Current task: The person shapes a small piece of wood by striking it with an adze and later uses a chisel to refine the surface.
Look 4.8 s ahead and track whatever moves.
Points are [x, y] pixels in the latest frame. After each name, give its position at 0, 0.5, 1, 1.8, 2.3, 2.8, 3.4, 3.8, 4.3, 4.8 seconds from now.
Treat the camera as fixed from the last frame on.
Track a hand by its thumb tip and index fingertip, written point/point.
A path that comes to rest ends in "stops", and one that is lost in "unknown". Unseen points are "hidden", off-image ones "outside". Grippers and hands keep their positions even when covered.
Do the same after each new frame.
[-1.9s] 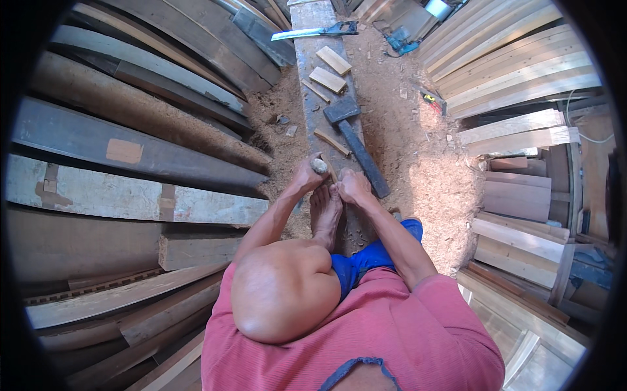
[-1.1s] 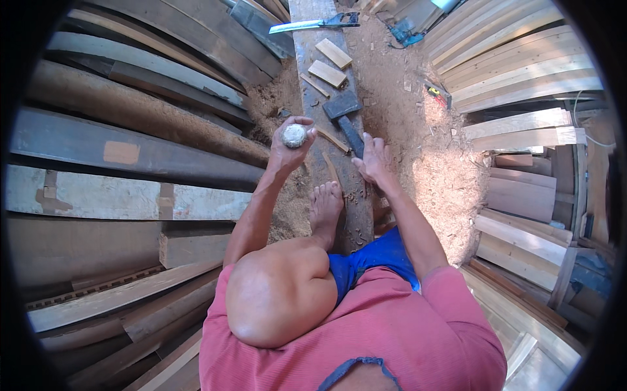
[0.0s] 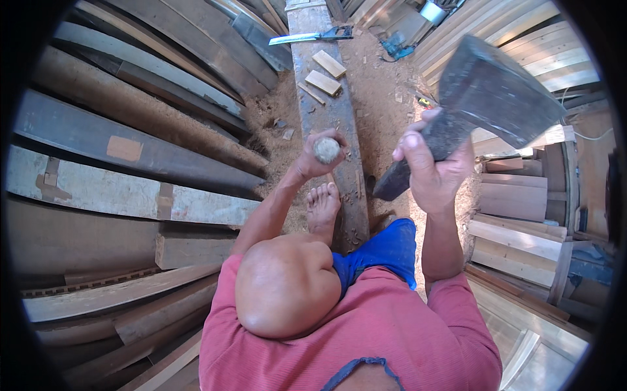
chisel with dark handle: [326, 151] [318, 162] [319, 137] [324, 150] [279, 136] [292, 145] [308, 156] [289, 148] [298, 152] [300, 154]
dark wooden mallet: [470, 108] [346, 144] [410, 124] [350, 140] [356, 125] [349, 130] stops
thin wood strip: [331, 179] [331, 179] [331, 179] [331, 179] [331, 179] [331, 179] [325, 165] [314, 163] [324, 162] [326, 162]
left hand: [344, 150]/[343, 145] [335, 157]/[337, 144] [337, 131]/[334, 130] [338, 142]/[336, 136] [300, 122]/[295, 122] [311, 138]/[304, 136] [325, 158]/[320, 154] [312, 148]/[305, 148] [321, 152]/[315, 146] [320, 153]/[316, 145]
right hand: [409, 134]/[425, 114] [365, 174]/[369, 152] [383, 160]/[391, 138] [364, 152]/[370, 138] [354, 143]/[365, 138] [336, 171]/[344, 170] [328, 167]/[334, 167] [364, 140]/[358, 140] [326, 176]/[328, 169] [333, 178]/[333, 170]

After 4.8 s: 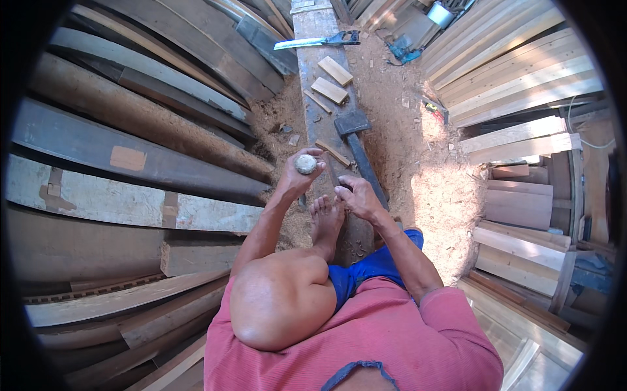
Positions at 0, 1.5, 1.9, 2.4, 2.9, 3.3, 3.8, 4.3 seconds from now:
chisel with dark handle: [306, 166] [299, 171] [298, 172] [296, 172] [301, 171] [300, 167] [301, 155] [317, 153]
dark wooden mallet: [357, 145] [357, 145] [357, 145] [357, 145] [357, 145] [357, 145] [356, 142] [368, 139]
thin wood strip: [332, 175] [343, 174] [331, 131] stops
thin wood strip: [333, 152] [333, 152] [333, 152] [329, 173] [327, 173] [330, 181] stops
left hand: [326, 166]/[322, 157] [315, 171]/[310, 164] [313, 173]/[308, 165] [312, 173]/[307, 166] [315, 170]/[310, 164] [315, 167]/[311, 160] [321, 152]/[316, 146] [338, 149]/[336, 144]
right hand: [338, 190]/[339, 182] [338, 179]/[341, 170] [341, 159]/[343, 151] [341, 184]/[344, 184] [333, 185]/[339, 183] [342, 194]/[343, 189] [352, 174]/[358, 161] [370, 171]/[379, 164]

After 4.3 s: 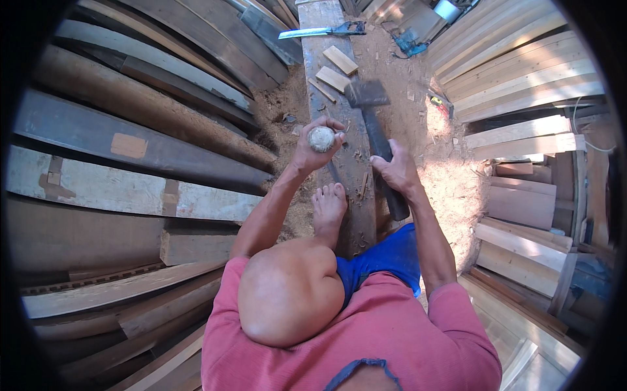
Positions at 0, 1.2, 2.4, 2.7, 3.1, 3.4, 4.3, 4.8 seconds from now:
chisel with dark handle: [321, 140] [324, 150] [299, 144] [294, 150] [343, 148] [380, 174] [384, 187] [369, 196]
dark wooden mallet: [374, 125] [372, 136] [371, 161] [356, 167] [355, 180] stops
thin wood strip: [333, 174] [333, 174] [333, 174] [333, 174] [333, 174] [333, 175] [325, 161] [344, 161]
left hand: [342, 137]/[341, 131] [342, 150]/[341, 142] [324, 133]/[318, 128] [319, 139]/[312, 132] [375, 192]/[380, 172] [336, 162]/[325, 165] [323, 161]/[322, 162] [344, 174]/[353, 163]
right hand: [375, 160]/[384, 154] [362, 161]/[361, 147] [364, 170]/[374, 164] [350, 179]/[363, 173] [350, 166]/[342, 160] [379, 160]/[374, 159] [373, 173]/[372, 175] [357, 180]/[351, 180]

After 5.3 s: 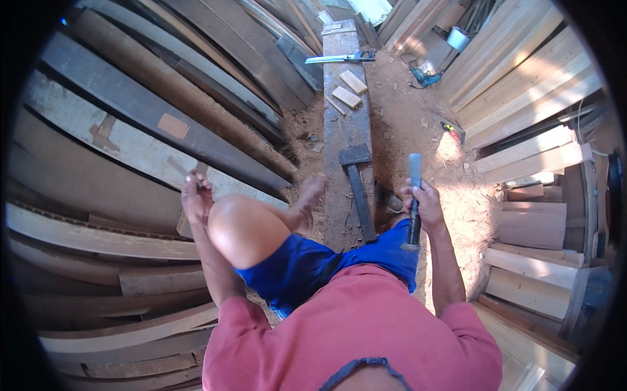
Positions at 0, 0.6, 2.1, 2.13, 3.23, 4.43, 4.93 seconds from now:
chisel with dark handle: [414, 203] [326, 224] [310, 246] [313, 248] [372, 231] [336, 249] [318, 249]
thin wood strip: [186, 174] [309, 155] [315, 177] [318, 179] [310, 245] [303, 231] [314, 226]
left hand: [190, 176]/[196, 171] [293, 164]/[309, 174] [300, 188]/[314, 198] [300, 192]/[314, 202] [297, 244]/[305, 258] [291, 235]/[303, 248] [303, 228]/[306, 231]
right hand: [415, 184]/[408, 180] [327, 188]/[319, 187] [308, 211]/[303, 216] [308, 214]/[302, 220] [374, 196]/[365, 195] [345, 209]/[336, 213] [319, 212]/[313, 217]

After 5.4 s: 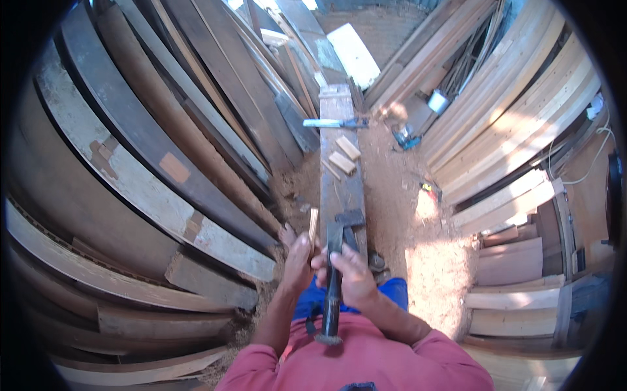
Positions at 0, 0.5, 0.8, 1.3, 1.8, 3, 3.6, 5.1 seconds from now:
chisel with dark handle: [333, 283] [336, 302] [337, 293] [329, 309] [350, 265] [378, 300] [324, 307] [323, 306]
thin wood strip: [313, 231] [321, 266] [308, 245] [324, 247] [329, 260] [332, 305] [322, 238] [323, 241]
left hand: [302, 237]/[316, 247] [315, 272]/[319, 284] [304, 256]/[312, 261] [311, 264]/[320, 271] [322, 268]/[329, 274] [312, 300]/[314, 310] [309, 254]/[319, 260] [304, 253]/[314, 261]
right hand: [332, 256]/[322, 253] [335, 274]/[328, 277] [338, 261]/[332, 263] [325, 279]/[318, 284] [338, 248]/[338, 246] [374, 269]/[367, 275] [318, 274]/[312, 279] [322, 271]/[314, 278]

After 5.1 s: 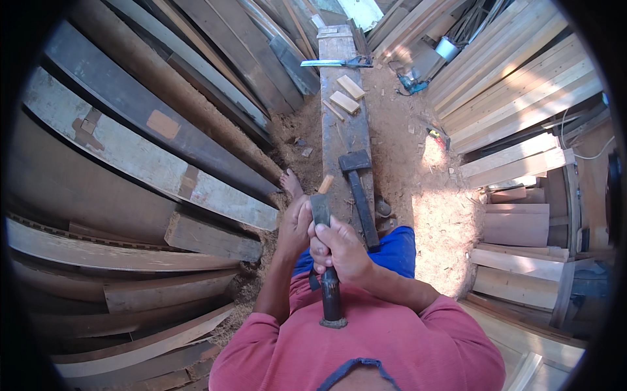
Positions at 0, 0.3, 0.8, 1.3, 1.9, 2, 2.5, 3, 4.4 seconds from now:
chisel with dark handle: [326, 262] [367, 246] [354, 227] [330, 265] [360, 214] [362, 216] [359, 217] [329, 263] [339, 270]
thin wood strip: [324, 187] [301, 234] [326, 212] [321, 195] [333, 211] [336, 210] [336, 211] [330, 180] [327, 198]
left hand: [303, 202]/[315, 210] [296, 245]/[302, 249] [318, 208]/[331, 219] [312, 218]/[317, 223] [320, 216]/[335, 224] [320, 217]/[337, 230] [324, 217]/[336, 231] [309, 192]/[318, 203] [317, 227]/[324, 240]
right hand: [323, 222]/[315, 230] [365, 211]/[358, 214] [354, 192]/[346, 190] [324, 229]/[317, 237] [341, 196]/[342, 197] [344, 195]/[344, 196] [351, 186]/[343, 188] [320, 226]/[313, 228] [346, 225]/[339, 233]

